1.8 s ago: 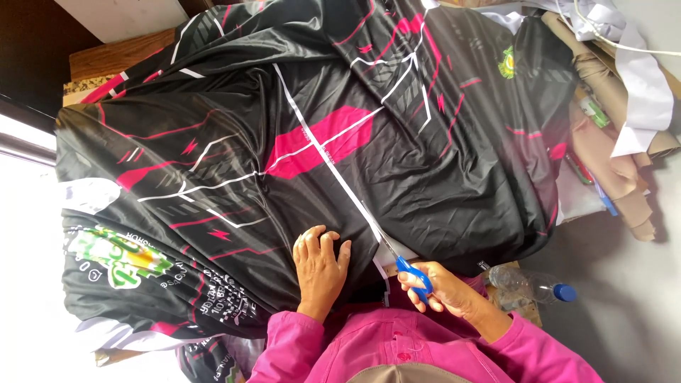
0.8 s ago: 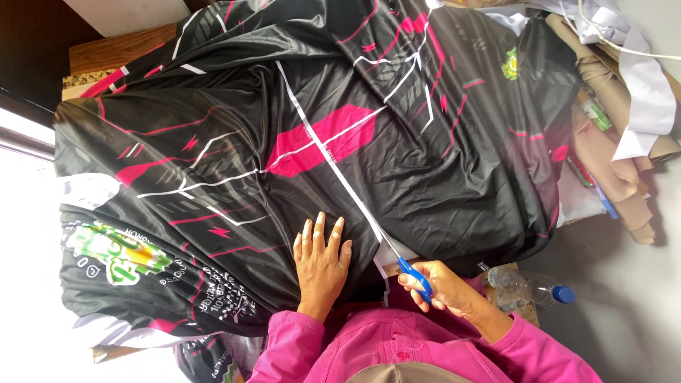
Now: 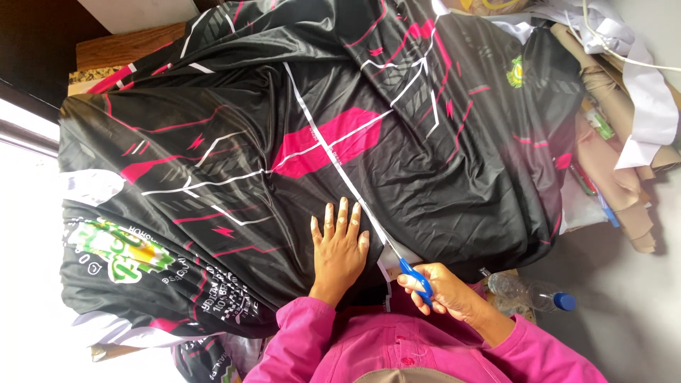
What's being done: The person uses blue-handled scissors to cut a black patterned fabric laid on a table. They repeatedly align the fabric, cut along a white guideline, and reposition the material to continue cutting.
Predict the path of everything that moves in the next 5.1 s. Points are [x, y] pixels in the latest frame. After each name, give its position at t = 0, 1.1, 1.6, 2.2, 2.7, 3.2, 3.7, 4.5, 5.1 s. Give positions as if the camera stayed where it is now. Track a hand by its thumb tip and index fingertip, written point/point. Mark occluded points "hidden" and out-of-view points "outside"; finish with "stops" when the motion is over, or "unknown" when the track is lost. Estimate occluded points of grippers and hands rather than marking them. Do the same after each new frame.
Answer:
blue-handled scissors: [399, 257] [389, 245] [385, 240] [385, 238] [380, 232] [376, 226] [379, 227] [471, 105] outside
black patterned fabric: [317, 163] [315, 165] [314, 165] [313, 166] [313, 165] [313, 164] [314, 163] [353, 131] [380, 140]
left hand: [366, 234]/[358, 205] [368, 237]/[355, 209] [367, 237]/[355, 209] [366, 238]/[354, 209] [366, 237]/[354, 209] [366, 237]/[354, 209] [367, 237]/[354, 208] [359, 190]/[350, 163] [424, 224]/[440, 214]
right hand: [399, 278]/[408, 291] [387, 265]/[398, 277] [384, 257]/[394, 270] [383, 258]/[394, 268] [377, 250]/[390, 261] [372, 241]/[384, 254] [372, 246]/[387, 255] [472, 136]/[487, 128] outside

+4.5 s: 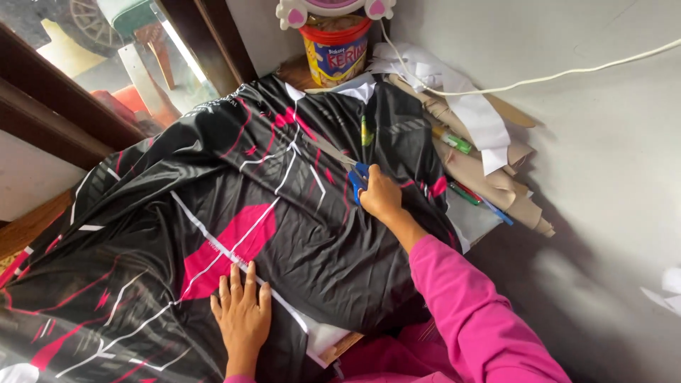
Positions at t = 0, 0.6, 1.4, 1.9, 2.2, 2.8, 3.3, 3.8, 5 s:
blue-handled scissors: [349, 165] [550, 110] [317, 122] [288, 104] [365, 56] [385, 164] [387, 201] [332, 286] [379, 243]
black patterned fabric: [245, 234] [258, 242] [260, 238] [253, 220] [231, 180] [257, 226] [243, 211] [244, 236] [232, 275]
left hand: [266, 288]/[251, 264] [333, 298]/[346, 282] [145, 239]/[135, 240] [117, 156]/[117, 155] [148, 22]/[143, 27] [104, 216]/[99, 216] [94, 107]/[74, 95] [139, 271]/[131, 278] outside
right hand: [362, 190]/[372, 178] [523, 144]/[545, 139] [313, 134]/[329, 126] [318, 113]/[315, 93] [388, 76]/[394, 55] [380, 197]/[386, 190] [383, 235]/[383, 234] [337, 313]/[342, 296] [385, 262]/[394, 254]

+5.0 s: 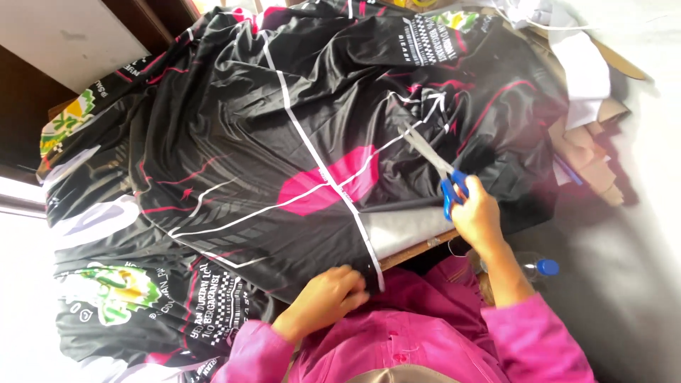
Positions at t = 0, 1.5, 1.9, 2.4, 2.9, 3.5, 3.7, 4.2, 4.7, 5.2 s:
blue-handled scissors: [444, 170] [423, 156] [393, 167] [426, 224] [423, 230] [398, 272] [390, 266] [386, 259] [381, 255] [377, 247]
left hand: [365, 297]/[356, 294] [344, 224]/[346, 217] [363, 223]/[358, 198] [282, 222]/[266, 220] [284, 236]/[278, 237] [353, 221]/[343, 196] [346, 223]/[333, 199] stops
right hand: [447, 189]/[456, 184] [428, 180]/[435, 177] [391, 191]/[392, 197] [438, 255]/[443, 240] [431, 253]/[439, 245] [404, 296]/[412, 306] [393, 286]/[403, 300] [385, 279]/[398, 289] [380, 271]/[392, 285] [375, 263]/[386, 279]

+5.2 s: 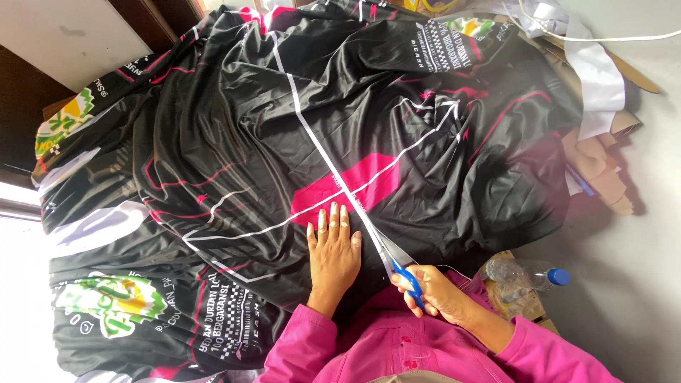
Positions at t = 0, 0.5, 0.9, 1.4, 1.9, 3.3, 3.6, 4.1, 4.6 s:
blue-handled scissors: [393, 260] [390, 256] [393, 256] [392, 256] [389, 254] [379, 241] [375, 233] [373, 232] [369, 227]
left hand: [359, 234]/[344, 209] [357, 234]/[343, 208] [359, 234]/[358, 207] [346, 198]/[340, 175] [338, 189]/[331, 167] stops
right hand: [391, 277]/[402, 292] [390, 276]/[398, 287] [394, 274]/[399, 288] [397, 274]/[401, 289] [391, 273]/[399, 286] [379, 258]/[389, 271] [375, 248]/[383, 263] [373, 246]/[382, 261] [368, 241]/[376, 256]

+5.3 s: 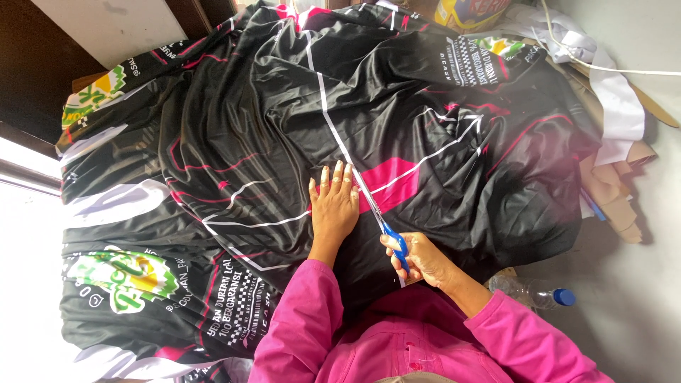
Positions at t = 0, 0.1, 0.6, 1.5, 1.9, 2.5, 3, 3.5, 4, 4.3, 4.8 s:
blue-handled scissors: [383, 223] [382, 221] [382, 221] [382, 223] [462, 198] [466, 195] [530, 224] [586, 246] [495, 257] [463, 274] [440, 281]
black patterned fabric: [326, 172] [325, 172] [325, 173] [327, 174] [322, 181] [334, 166] [335, 179] [342, 188] [339, 187] [341, 185] [331, 180]
left hand: [355, 190]/[350, 167] [355, 191]/[350, 167] [354, 191]/[350, 167] [354, 191]/[349, 168] [349, 200]/[349, 178] [307, 230]/[298, 236] [342, 262]/[323, 274] [363, 292]/[344, 304] [384, 275]/[385, 283] [443, 361]/[430, 351] [360, 199]/[355, 177]
right hand: [381, 238]/[387, 253] [379, 232]/[385, 250] [379, 234]/[387, 248] [377, 234]/[385, 246] [454, 232]/[467, 218] [475, 226]/[484, 215] [524, 259]/[534, 253] [565, 280]/[577, 279] [477, 298]/[482, 292] [466, 312]/[471, 316] [454, 303]/[452, 322]

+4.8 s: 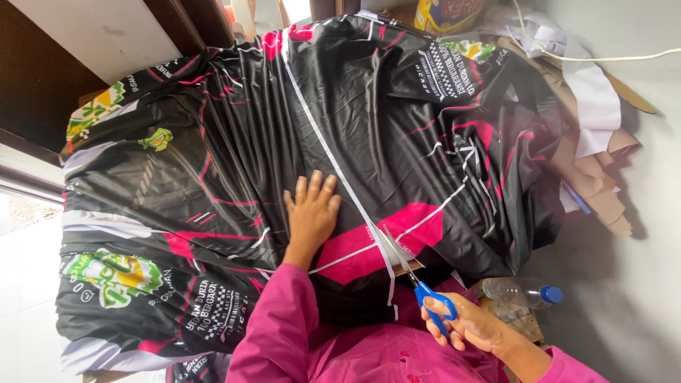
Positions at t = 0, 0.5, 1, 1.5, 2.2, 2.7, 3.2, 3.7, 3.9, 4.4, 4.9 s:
blue-handled scissors: [413, 278] [398, 267] [398, 267] [388, 257] [381, 247] [381, 249] [378, 240] [379, 242] [376, 238] [373, 236] [368, 225]
black patterned fabric: [309, 181] [301, 178] [301, 178] [298, 178] stops
left hand: [337, 199]/[332, 178] [319, 192]/[311, 171] [320, 192]/[311, 171] [357, 219]/[345, 195] stops
right hand: [425, 299]/[425, 319] [400, 289]/[405, 300] [398, 288]/[409, 300] [387, 274]/[400, 289] [378, 261]/[392, 276] [379, 264]/[396, 278] [374, 251]/[384, 267] [375, 256]/[386, 269] [371, 248]/[380, 262] [367, 247]/[378, 260] [363, 235]/[373, 251]

